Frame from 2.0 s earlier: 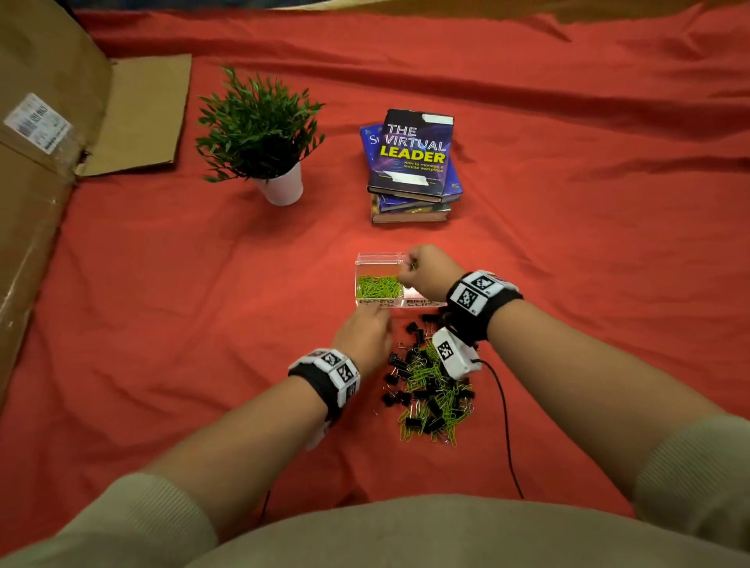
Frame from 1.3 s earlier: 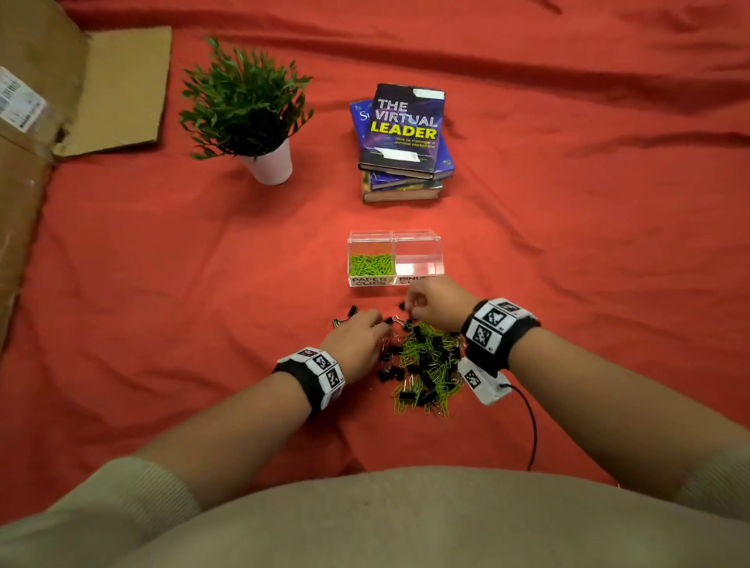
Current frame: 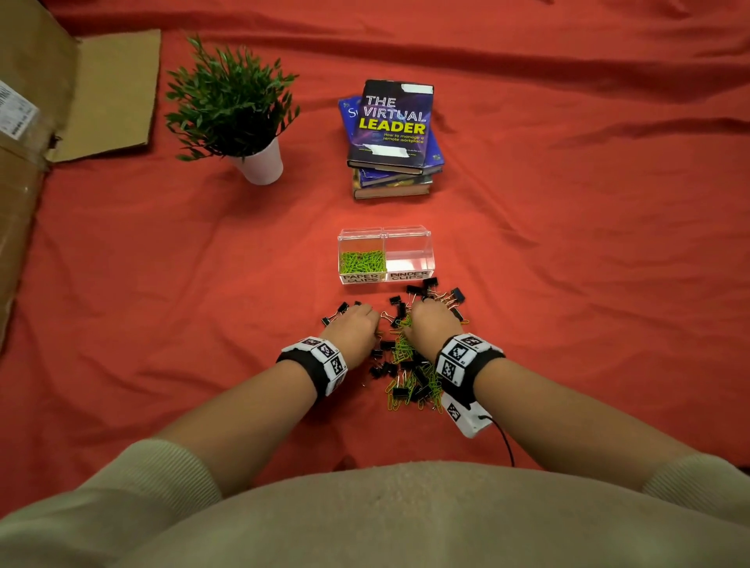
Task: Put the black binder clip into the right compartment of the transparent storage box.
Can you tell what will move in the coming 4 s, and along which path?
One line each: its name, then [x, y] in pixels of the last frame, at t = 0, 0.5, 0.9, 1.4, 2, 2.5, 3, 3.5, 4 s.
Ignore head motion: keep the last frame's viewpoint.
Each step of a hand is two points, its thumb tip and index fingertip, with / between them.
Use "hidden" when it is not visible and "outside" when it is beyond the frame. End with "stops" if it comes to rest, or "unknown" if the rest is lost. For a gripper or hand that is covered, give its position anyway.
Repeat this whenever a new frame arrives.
bunch of green paper clips: [405, 329] [413, 318] [433, 311] [408, 324] [410, 305] [383, 251] [362, 253] hidden hidden
bunch of green paper clips: hidden [403, 343] [406, 337] [382, 325] [365, 249] [364, 256] hidden hidden hidden
left hand: [366, 329]/[372, 326] [389, 320]/[394, 331] [403, 348]/[399, 336] [380, 328]/[372, 330] [361, 250]/[357, 254] [353, 264]/[360, 258] [363, 348]/[364, 333] [369, 340]/[379, 330] [394, 360]/[385, 339]
right hand: [408, 326]/[417, 317] [418, 316]/[420, 318] [440, 308]/[426, 303] [412, 329]/[411, 315] [409, 300]/[411, 310] [385, 247]/[386, 255] [375, 258]/[363, 256] [416, 325]/[406, 316] [409, 333]/[410, 326]

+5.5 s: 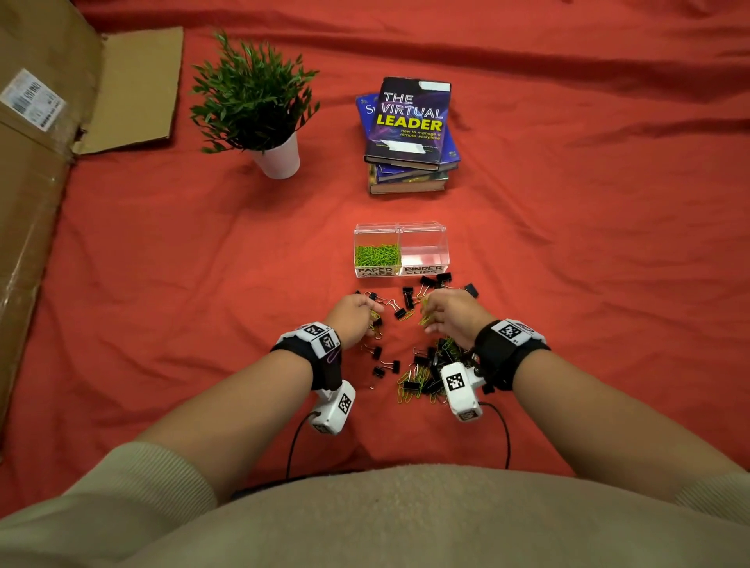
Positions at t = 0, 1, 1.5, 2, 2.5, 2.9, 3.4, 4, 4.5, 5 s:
left hand: [362, 310]/[383, 313] [377, 335]/[369, 318] [376, 310]/[375, 313] [394, 293]/[406, 308] [395, 306]/[409, 304] [411, 315]/[402, 314] [399, 314]/[396, 316] [350, 282]/[354, 280] [372, 250]/[383, 243] [417, 387]/[428, 365]
right hand: [426, 310]/[426, 308] [438, 311]/[437, 300] [435, 313]/[436, 314] [481, 278]/[478, 293] [467, 306]/[461, 305] [470, 328]/[471, 323] [461, 299]/[465, 304] [384, 251]/[370, 248] [415, 312]/[409, 307] [441, 296]/[427, 301]

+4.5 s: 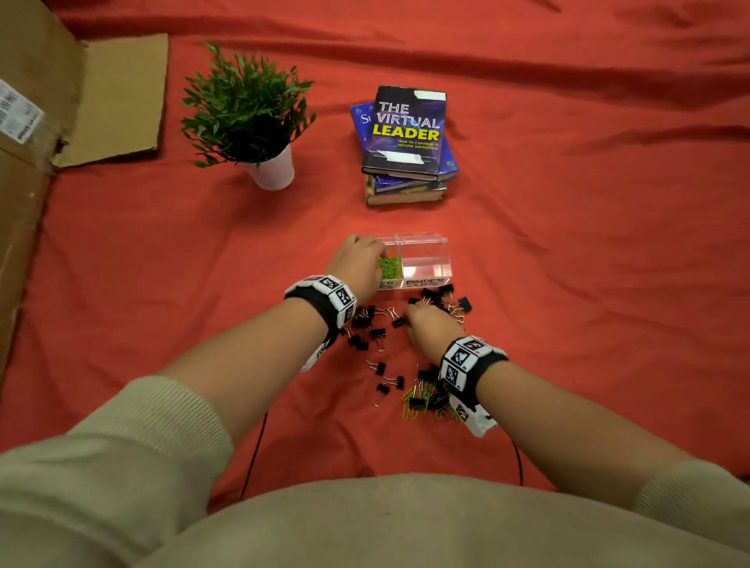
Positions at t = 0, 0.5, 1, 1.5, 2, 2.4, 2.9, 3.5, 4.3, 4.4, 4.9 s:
bunch of green paper clips: hidden hidden hidden hidden [440, 388] [446, 382] [445, 386] [456, 357] [452, 370] [450, 373] [437, 382]
left hand: [373, 264]/[384, 256] [423, 405]/[433, 381] [389, 339]/[392, 337] [413, 373]/[409, 362] [402, 356]/[407, 355] [423, 403]/[403, 375] [408, 398]/[400, 383] [411, 372]/[413, 367] [429, 388]/[417, 368] [425, 385]/[418, 369] [416, 388]/[411, 366]
right hand: [417, 325]/[411, 320] [444, 310]/[430, 315] [453, 373]/[448, 361] [441, 380]/[433, 366] [463, 383]/[450, 383] [461, 393]/[440, 370] [453, 394]/[440, 381] [461, 358]/[455, 361] [459, 381]/[447, 368] [455, 391]/[444, 365] [447, 394]/[440, 374]

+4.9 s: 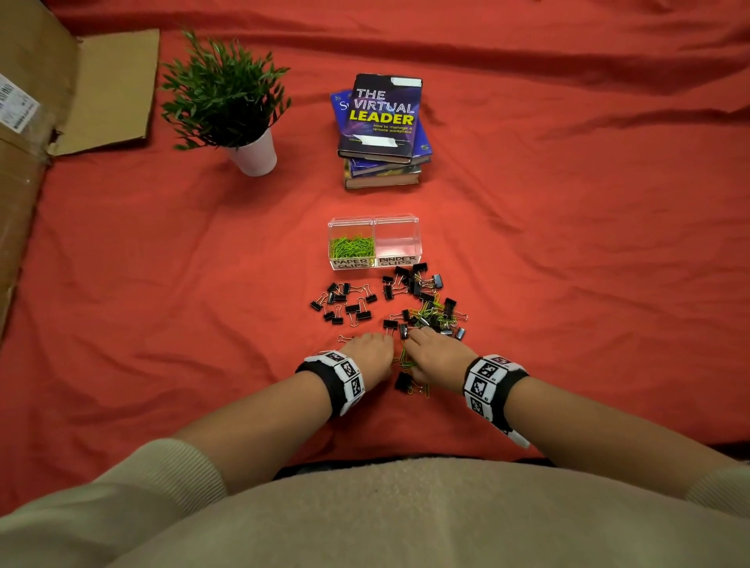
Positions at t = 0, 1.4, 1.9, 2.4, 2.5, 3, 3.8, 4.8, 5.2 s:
black binder clip: [403, 382] [403, 382] [403, 382] [403, 382] [403, 382] [403, 382] [406, 378] [383, 373] [380, 375]
bunch of green paper clips: [407, 355] [371, 245] hidden hidden hidden hidden hidden hidden hidden
bunch of green paper clips: hidden [422, 356] [422, 356] [422, 356] [422, 356] [422, 356] hidden [426, 366] [420, 372]
left hand: [387, 361]/[384, 341] [343, 235]/[347, 234] [368, 338]/[363, 330] [366, 358]/[363, 355] [361, 347]/[363, 346] [379, 350]/[373, 341] [407, 356]/[400, 354] [396, 373]/[392, 364] [392, 375]/[392, 363]
right hand: [416, 366]/[411, 348] [383, 251]/[371, 249] [402, 345]/[396, 325] [399, 336]/[400, 336] [401, 323]/[401, 324] [425, 318]/[420, 321] [419, 352]/[418, 342] [423, 365]/[428, 365] [423, 377]/[430, 367]

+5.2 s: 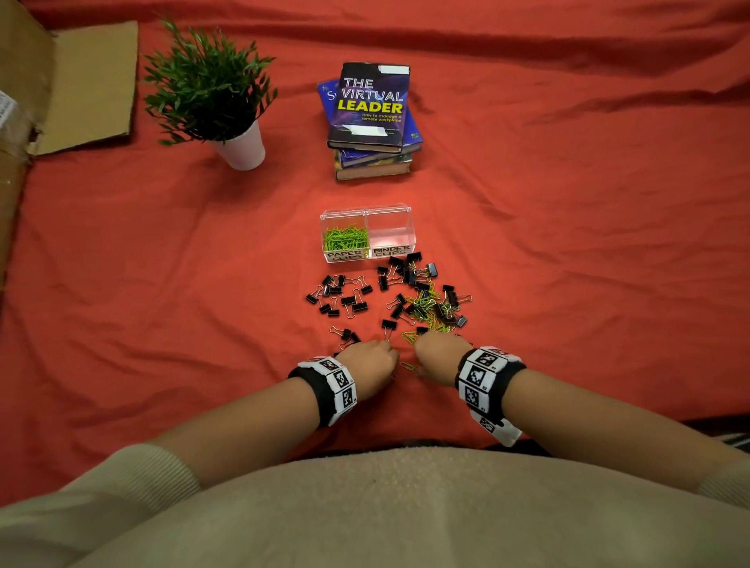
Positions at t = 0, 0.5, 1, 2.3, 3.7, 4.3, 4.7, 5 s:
bunch of green paper clips: [417, 361] [433, 345] [432, 349] [432, 332] [422, 289] [336, 236] hidden hidden
left hand: [390, 365]/[390, 352] [385, 360]/[390, 351] [394, 315]/[404, 318] [397, 322]/[404, 319] [394, 340]/[393, 332] [322, 266]/[331, 266] [341, 233]/[358, 224] [405, 304]/[404, 301]
right hand: [421, 365]/[427, 355] [425, 337]/[432, 343] [436, 350]/[439, 350] [439, 333]/[434, 336] [415, 283]/[413, 290] [351, 235]/[333, 235] [423, 265]/[414, 267] [442, 331]/[437, 316]

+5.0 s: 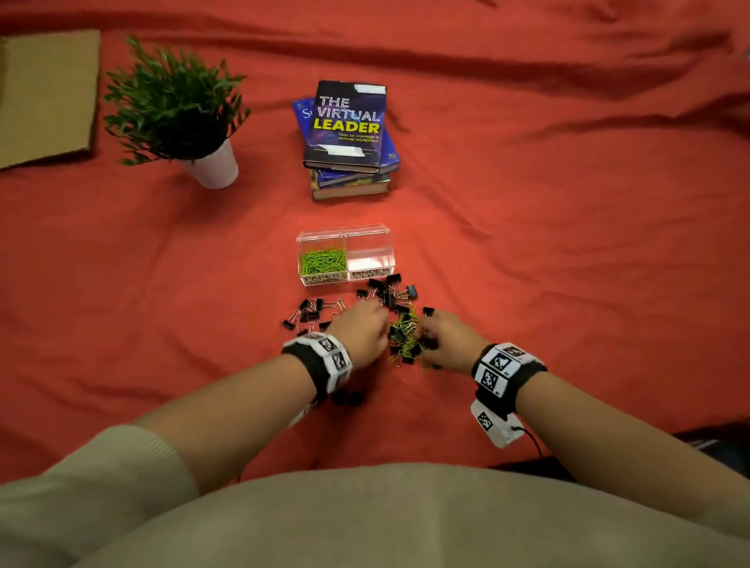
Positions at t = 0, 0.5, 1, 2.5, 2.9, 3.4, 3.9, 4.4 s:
bunch of green paper clips: [405, 334] [405, 334] [405, 334] [405, 334] [400, 335] [410, 338] [386, 276] [325, 255]
left hand: [386, 330]/[385, 327] [390, 350]/[389, 342] [398, 353]/[388, 342] [381, 343]/[381, 337] [380, 341]/[381, 331] [373, 337]/[382, 330] [367, 329]/[363, 334] [305, 279]/[306, 282]
right hand: [424, 356]/[418, 340] [435, 344]/[431, 344] [429, 339]/[421, 332] [425, 332]/[428, 343] [393, 350]/[410, 328] [407, 350]/[411, 347] [383, 284]/[385, 282] [336, 256]/[320, 257]

